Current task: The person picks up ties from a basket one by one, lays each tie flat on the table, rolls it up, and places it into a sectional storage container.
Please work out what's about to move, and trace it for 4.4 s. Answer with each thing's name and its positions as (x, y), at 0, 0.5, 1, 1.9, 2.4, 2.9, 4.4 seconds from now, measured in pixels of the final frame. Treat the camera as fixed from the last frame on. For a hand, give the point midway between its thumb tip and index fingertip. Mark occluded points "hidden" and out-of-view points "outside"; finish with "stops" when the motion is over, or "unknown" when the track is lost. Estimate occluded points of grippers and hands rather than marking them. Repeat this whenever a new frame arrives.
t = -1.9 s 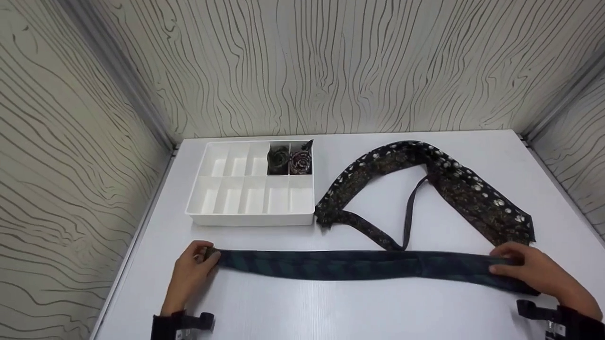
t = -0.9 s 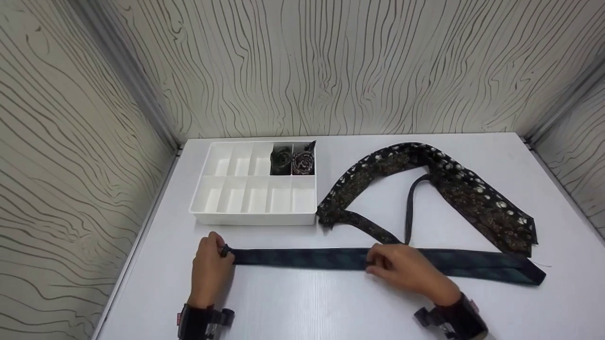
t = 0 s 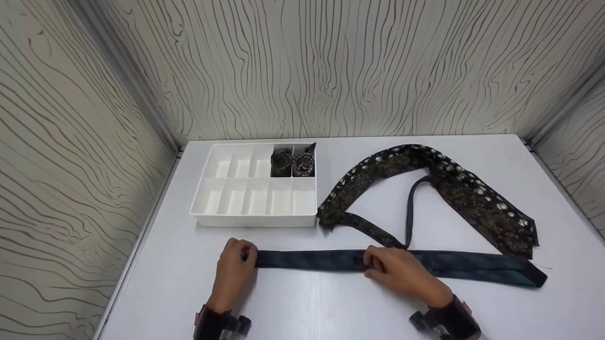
dark teal striped tie: (357, 260) (357, 260) (425, 262) (405, 263) (405, 262) (407, 262) (405, 268)
left hand: (262, 258) (272, 260) (287, 264) (292, 268) (293, 268) (305, 270) (321, 276)
right hand: (372, 277) (372, 277) (372, 277) (304, 272) (301, 271) (307, 270) (322, 275)

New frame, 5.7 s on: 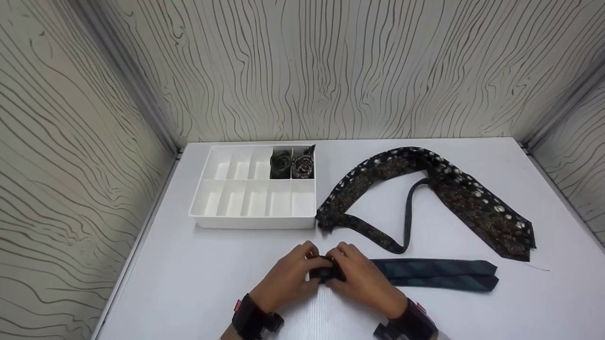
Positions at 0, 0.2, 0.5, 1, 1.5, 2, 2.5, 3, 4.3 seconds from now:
dark teal striped tie: (401, 272) (401, 272) (398, 272) (398, 275) (391, 269) (394, 268) (395, 267) (396, 268) (348, 276)
left hand: (335, 279) (333, 281) (335, 284) (338, 283) (333, 278) (340, 280) (345, 281) (345, 281) (356, 285)
right hand: (333, 279) (334, 279) (334, 281) (336, 281) (336, 277) (339, 279) (342, 279) (344, 281) (351, 285)

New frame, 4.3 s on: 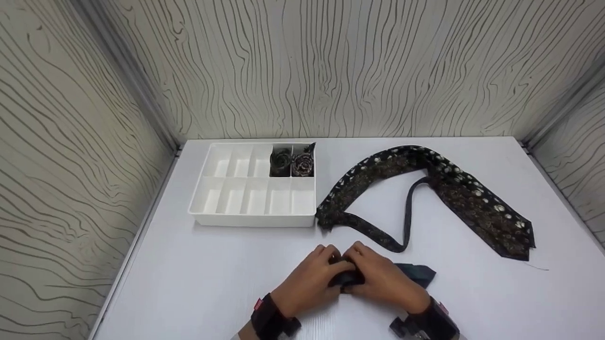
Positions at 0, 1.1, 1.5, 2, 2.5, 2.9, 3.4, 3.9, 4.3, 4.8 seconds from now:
dark teal striped tie: (348, 275) (350, 276) (349, 276) (349, 277) (349, 277) (348, 274) (334, 256) (336, 260) (330, 257) (296, 211)
left hand: (355, 284) (357, 284) (354, 283) (355, 287) (359, 282) (351, 273) (346, 256) (347, 268) (338, 266) (308, 220)
right hand: (350, 283) (354, 283) (354, 282) (354, 284) (355, 284) (358, 282) (349, 266) (348, 269) (348, 259) (328, 220)

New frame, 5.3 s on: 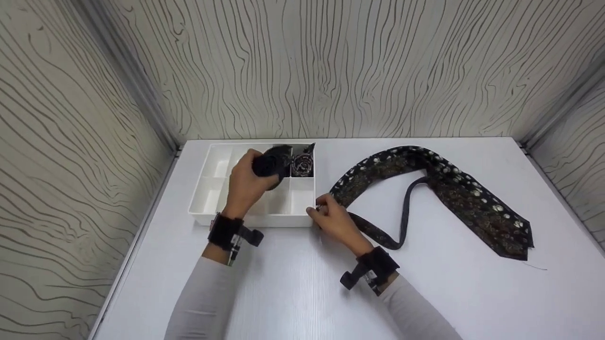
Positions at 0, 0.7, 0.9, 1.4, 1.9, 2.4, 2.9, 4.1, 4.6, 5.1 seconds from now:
dark teal striped tie: (268, 164) (258, 151) (259, 152) (259, 152) (263, 155) (262, 154) (262, 154) (259, 161) stops
brown patterned tie: (441, 186) (441, 186) (441, 186) (441, 186) (441, 186) (441, 186) (440, 185) (393, 199) (376, 224) (365, 242)
left hand: (279, 176) (267, 163) (268, 163) (268, 165) (269, 170) (270, 168) (279, 177) (303, 273) (248, 264) (223, 252)
right hand: (319, 214) (318, 215) (318, 215) (318, 215) (318, 215) (319, 216) (350, 226) (363, 237) (432, 224) (481, 249)

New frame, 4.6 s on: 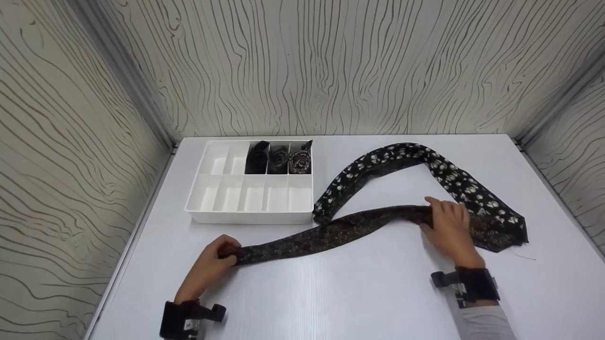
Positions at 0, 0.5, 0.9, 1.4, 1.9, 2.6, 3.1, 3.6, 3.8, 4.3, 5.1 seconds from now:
brown patterned tie: (373, 220) (363, 238) (367, 247) (369, 247) (364, 247) (364, 248) (364, 248) (364, 248) (363, 247) (397, 248) (399, 249)
left hand: (246, 261) (221, 249) (223, 250) (232, 251) (240, 249) (259, 247) (271, 247) (295, 252) (295, 259) (289, 264) (298, 263)
right hand: (429, 220) (477, 245) (493, 249) (407, 250) (380, 263) (380, 263) (380, 263) (380, 263) (376, 262) (318, 264) (299, 264)

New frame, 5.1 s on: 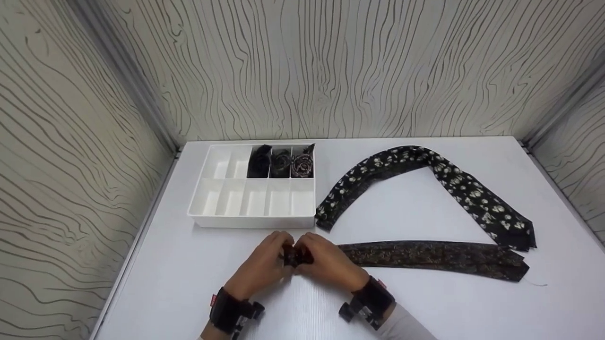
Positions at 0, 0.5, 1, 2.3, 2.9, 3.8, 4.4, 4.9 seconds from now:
brown patterned tie: (402, 254) (402, 254) (400, 255) (398, 256) (399, 257) (393, 259) stops
left hand: (300, 268) (305, 270) (308, 271) (319, 271) (323, 272) (326, 274) stops
right hand: (301, 269) (305, 269) (310, 269) (319, 270) (323, 270) (326, 273) stops

